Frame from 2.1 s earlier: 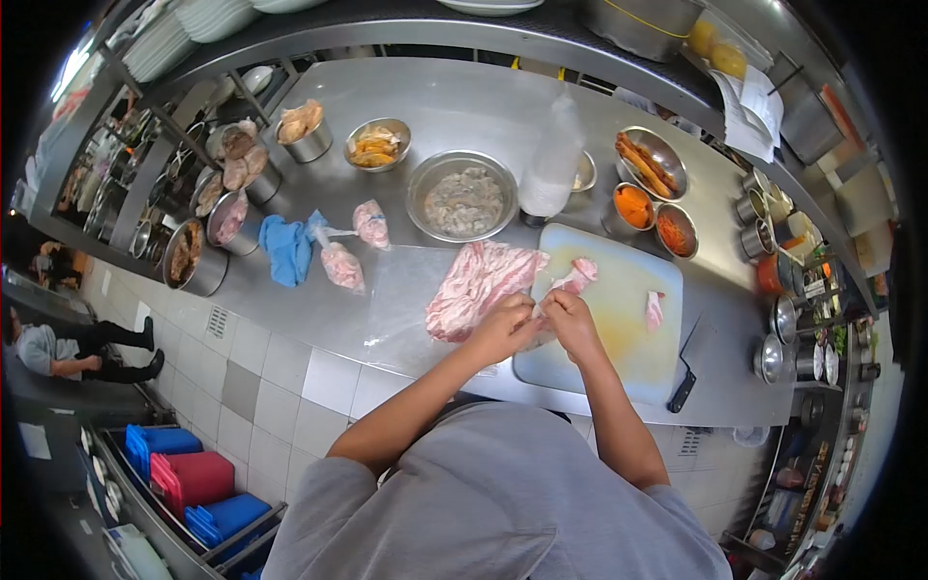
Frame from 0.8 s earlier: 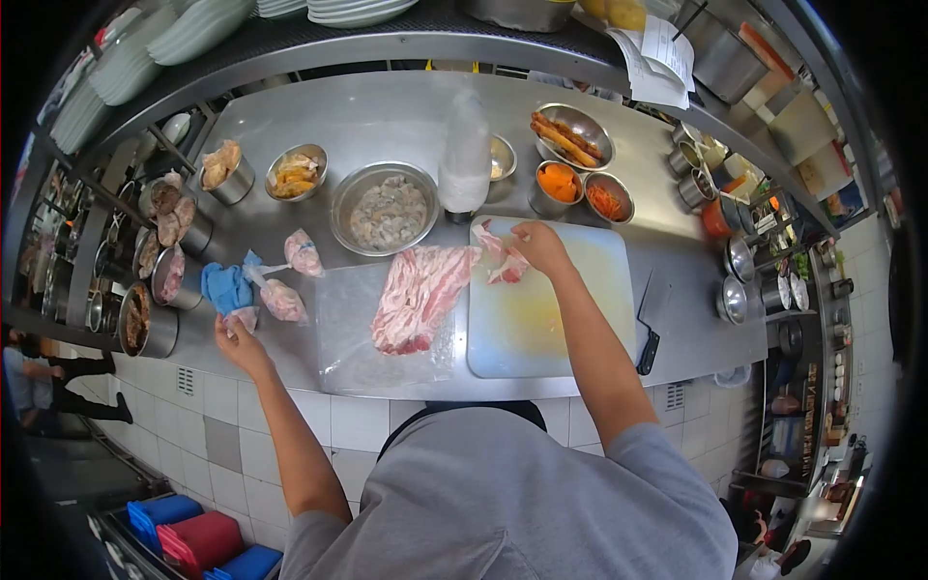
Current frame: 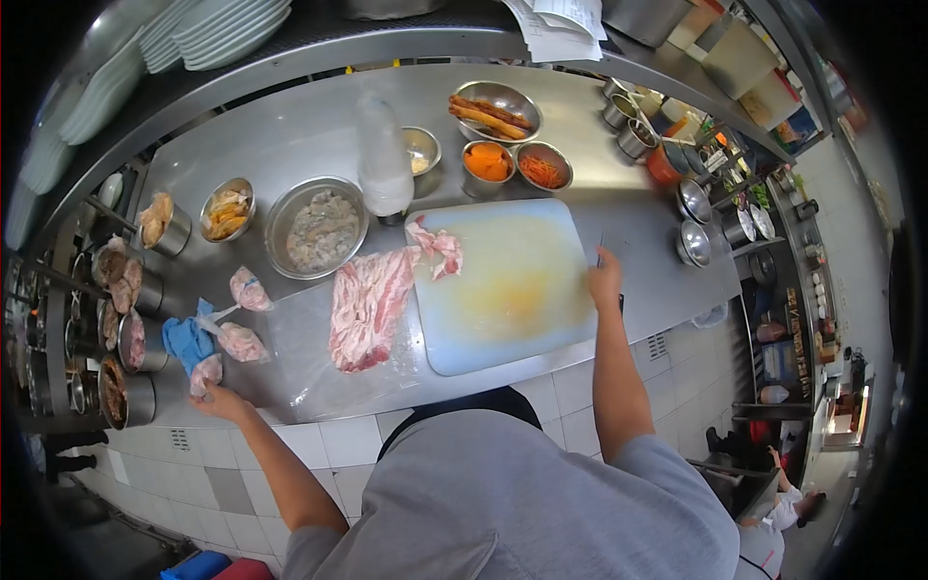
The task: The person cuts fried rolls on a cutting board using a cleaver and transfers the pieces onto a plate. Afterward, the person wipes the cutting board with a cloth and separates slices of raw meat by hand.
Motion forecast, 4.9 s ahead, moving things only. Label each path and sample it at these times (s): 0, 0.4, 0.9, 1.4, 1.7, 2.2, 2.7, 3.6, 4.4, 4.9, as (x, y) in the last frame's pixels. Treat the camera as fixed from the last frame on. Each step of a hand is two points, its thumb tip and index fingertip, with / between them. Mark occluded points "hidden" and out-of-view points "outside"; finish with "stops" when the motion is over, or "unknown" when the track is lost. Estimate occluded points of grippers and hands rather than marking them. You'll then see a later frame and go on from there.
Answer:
black-handled cleaver: (615, 268) (613, 273) (621, 279) (567, 289) (527, 329) (494, 328) (556, 304) (538, 331) (593, 323) (531, 373)
blue cloth: (188, 338) (188, 338) (188, 338) (188, 338) (188, 338) (188, 338) (189, 338) (231, 440) (368, 442) (375, 433)
left hand: (203, 373)/(190, 389) (223, 382)/(212, 394) (330, 381)/(309, 376) (296, 386)/(281, 379) (190, 377)/(180, 370) (152, 348)/(149, 344) (177, 333)/(168, 327) (201, 454)/(198, 427) (327, 441)/(328, 423) (344, 427)/(347, 415)
right hand: (589, 262)/(594, 246) (613, 290)/(620, 280) (608, 278)/(610, 281) (559, 284)/(562, 254) (534, 322)/(532, 289) (529, 324)/(539, 293) (564, 312)/(581, 291) (533, 322)/(533, 289) (575, 306)/(573, 277) (516, 347)/(527, 315)

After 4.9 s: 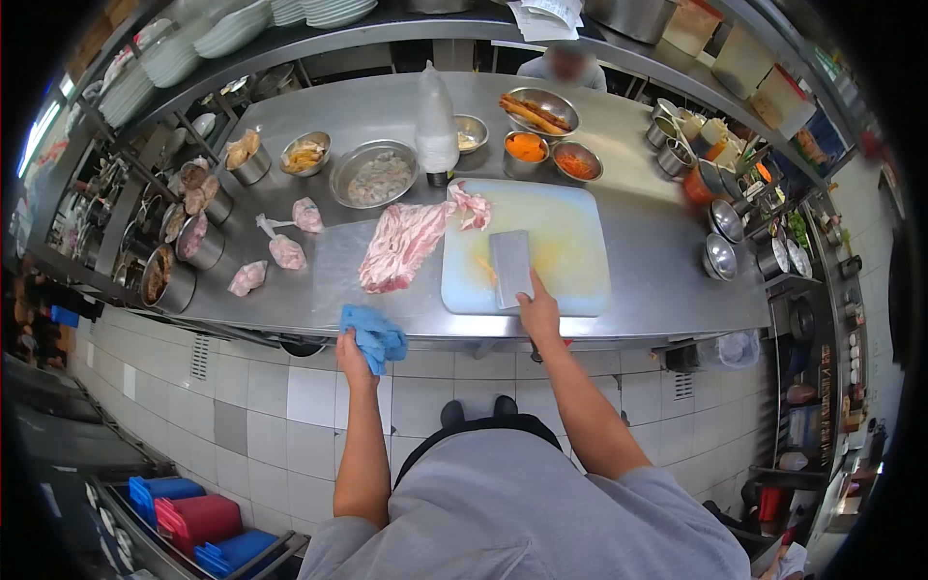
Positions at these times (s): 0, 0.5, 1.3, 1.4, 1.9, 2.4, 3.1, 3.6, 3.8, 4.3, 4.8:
black-handled cleaver: (513, 277) (445, 314) (615, 344) (626, 341) (696, 342) (738, 341) (820, 340) (777, 333) (783, 334) (804, 324) (810, 346)
blue cloth: (374, 335) (350, 342) (488, 295) (513, 294) (579, 264) (633, 249) (745, 306) (749, 304) (750, 303) (819, 331) (816, 320)
left hand: (350, 325)/(356, 317) (325, 330)/(332, 319) (520, 308)/(523, 288) (532, 288)/(534, 267) (586, 274)/(590, 263) (618, 245)/(621, 232) (739, 311)/(743, 304) (743, 307)/(741, 299) (742, 305)/(741, 299) (812, 333)/(813, 326) (812, 307)/(810, 306)
right hand: (519, 292)/(535, 267) (461, 327)/(468, 300) (615, 370)/(618, 349) (630, 366)/(630, 347) (702, 364)/(697, 347) (742, 358)/(737, 348) (812, 346)/(817, 344) (773, 341)/(778, 336) (778, 339)/(778, 336) (800, 347)/(799, 342) (809, 360)/(807, 352)

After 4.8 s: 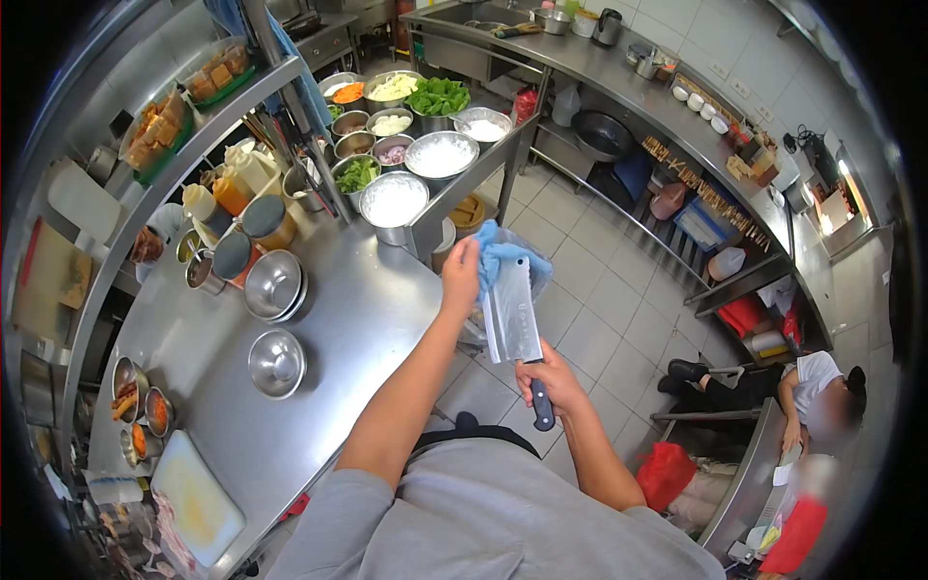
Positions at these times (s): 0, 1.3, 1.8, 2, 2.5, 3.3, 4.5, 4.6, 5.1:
black-handled cleaver: (515, 322) (247, 474) (214, 474) (214, 474) (214, 474) (214, 474) (205, 440) (206, 426) (207, 400)
blue cloth: (500, 255) (288, 529) (235, 511) (239, 455) (260, 432) (259, 415) stops
white square dish: hidden hidden hidden hidden hidden hidden hidden (139, 556) (198, 461)
left hand: (475, 240)/(479, 232) (275, 546)/(266, 540) (198, 526)/(205, 519) (179, 504)/(189, 487) unknown
right hand: (520, 365)/(513, 342) (254, 488)/(252, 476) (204, 500)/(202, 483) (208, 478)/(203, 462) (221, 453)/(214, 435) (212, 515)/(206, 500) (223, 461)/(221, 444) (223, 445)/(221, 427) (227, 418)/(221, 395)

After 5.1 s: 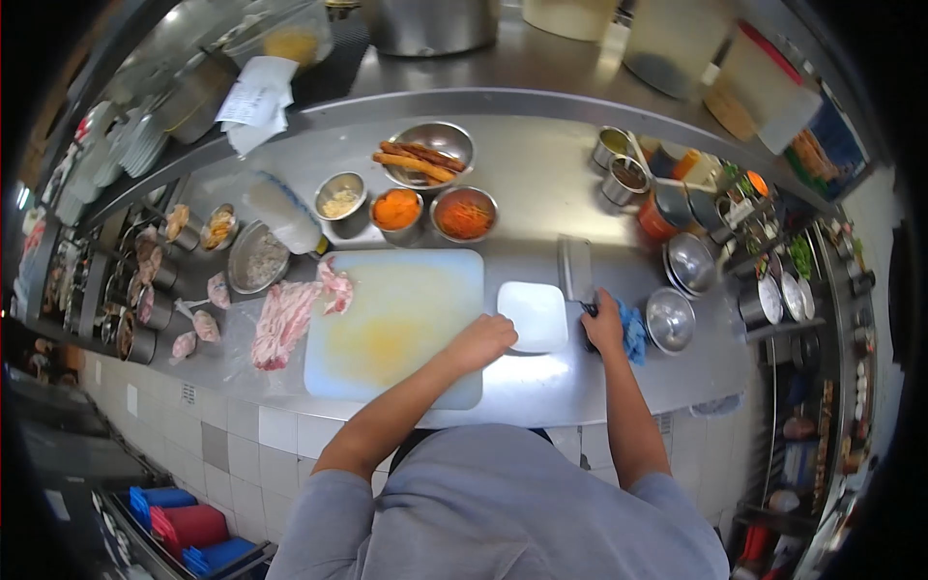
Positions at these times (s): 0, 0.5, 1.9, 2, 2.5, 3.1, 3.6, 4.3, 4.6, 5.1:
black-handled cleaver: (577, 275) (562, 272) (562, 272) (562, 272) (562, 272) (562, 272) (581, 246) (411, 162) (422, 164) (422, 163)
golden fried roll: (413, 165) (413, 165) (440, 139) (438, 163) (408, 341) (412, 357) stops
golden-brown fried roll: (419, 155) (419, 155) (431, 140) (429, 167) (408, 331) (410, 342) stops
left hand: (501, 344)/(504, 341) (395, 329)/(393, 311) (376, 346)/(365, 332) (375, 344)/(361, 327) (375, 355)/(353, 328) (397, 371)/(388, 342) (351, 350)/(339, 331) (339, 349)/(334, 339) stops
right hand: (587, 311)/(601, 289) (462, 187)/(464, 168) (409, 110)/(415, 97) (394, 145)/(398, 131) (387, 349)/(378, 332) (583, 326)/(595, 303) (592, 297)/(599, 288) (433, 186)/(428, 159) (447, 188)/(443, 166) (465, 169)/(457, 150)

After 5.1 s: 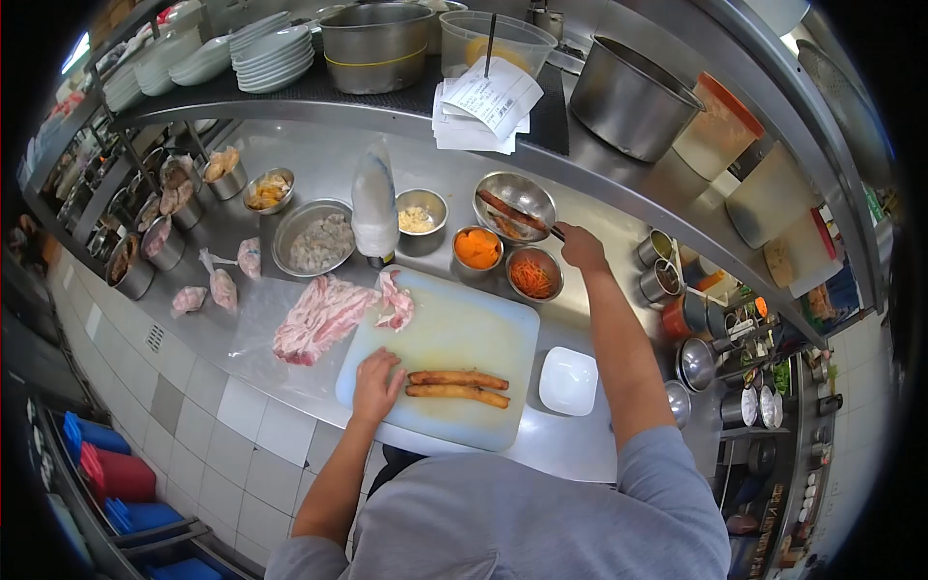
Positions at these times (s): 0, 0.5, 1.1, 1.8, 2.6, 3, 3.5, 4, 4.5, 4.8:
black-handled cleaver: (522, 216) (529, 209) (563, 221) (641, 424) (653, 399) (602, 364) (539, 398) (511, 412) (511, 421) (527, 430)
dark brown fried roll: (512, 213) (512, 213) (512, 213) (518, 221) (525, 256) (469, 351) (459, 362) stops
left hand: (403, 370)/(397, 358) (403, 370)/(397, 358) (399, 355)/(397, 344) (509, 204)/(525, 202) (514, 261)/(522, 249) (462, 357)/(467, 343) (450, 345)/(456, 344) (429, 367)/(435, 352) (448, 403)/(453, 369) (441, 401)/(454, 387)
right hand: (563, 238)/(559, 218) (580, 238)/(564, 218) (581, 256)/(579, 227) (618, 472)/(636, 457) (631, 452)/(646, 435) (599, 426)/(610, 400) (542, 455)/(553, 433) (508, 464)/(521, 445) (500, 471)/(516, 462) (533, 482)/(544, 461)

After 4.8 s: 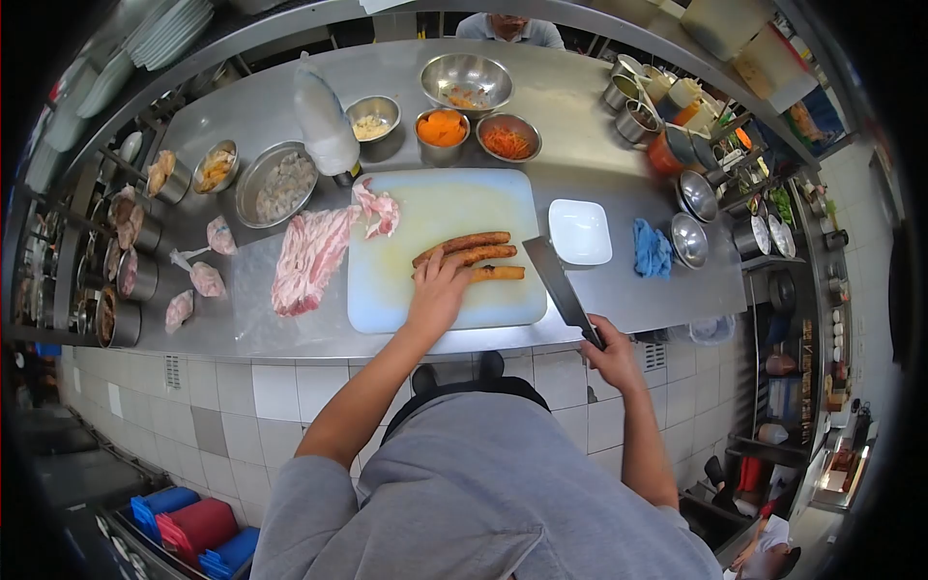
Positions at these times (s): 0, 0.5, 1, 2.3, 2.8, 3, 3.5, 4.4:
black-handled cleaver: (557, 286) (539, 294) (552, 308) (575, 282) (594, 267) (596, 268) (594, 265) (546, 228)
left hand: (458, 285)/(467, 265) (467, 299)/(480, 283) (473, 289)/(479, 275) (516, 284)/(512, 268) (539, 288)/(534, 275) (497, 265)/(497, 259) (525, 268)/(536, 258) (467, 232)/(481, 226)
right hand: (582, 340)/(585, 315) (592, 340)/(572, 310) (609, 340)/(582, 315) (612, 331)/(602, 301) (623, 323)/(618, 289) (623, 322)/(620, 289) (625, 316)/(620, 285) (600, 241)/(577, 222)

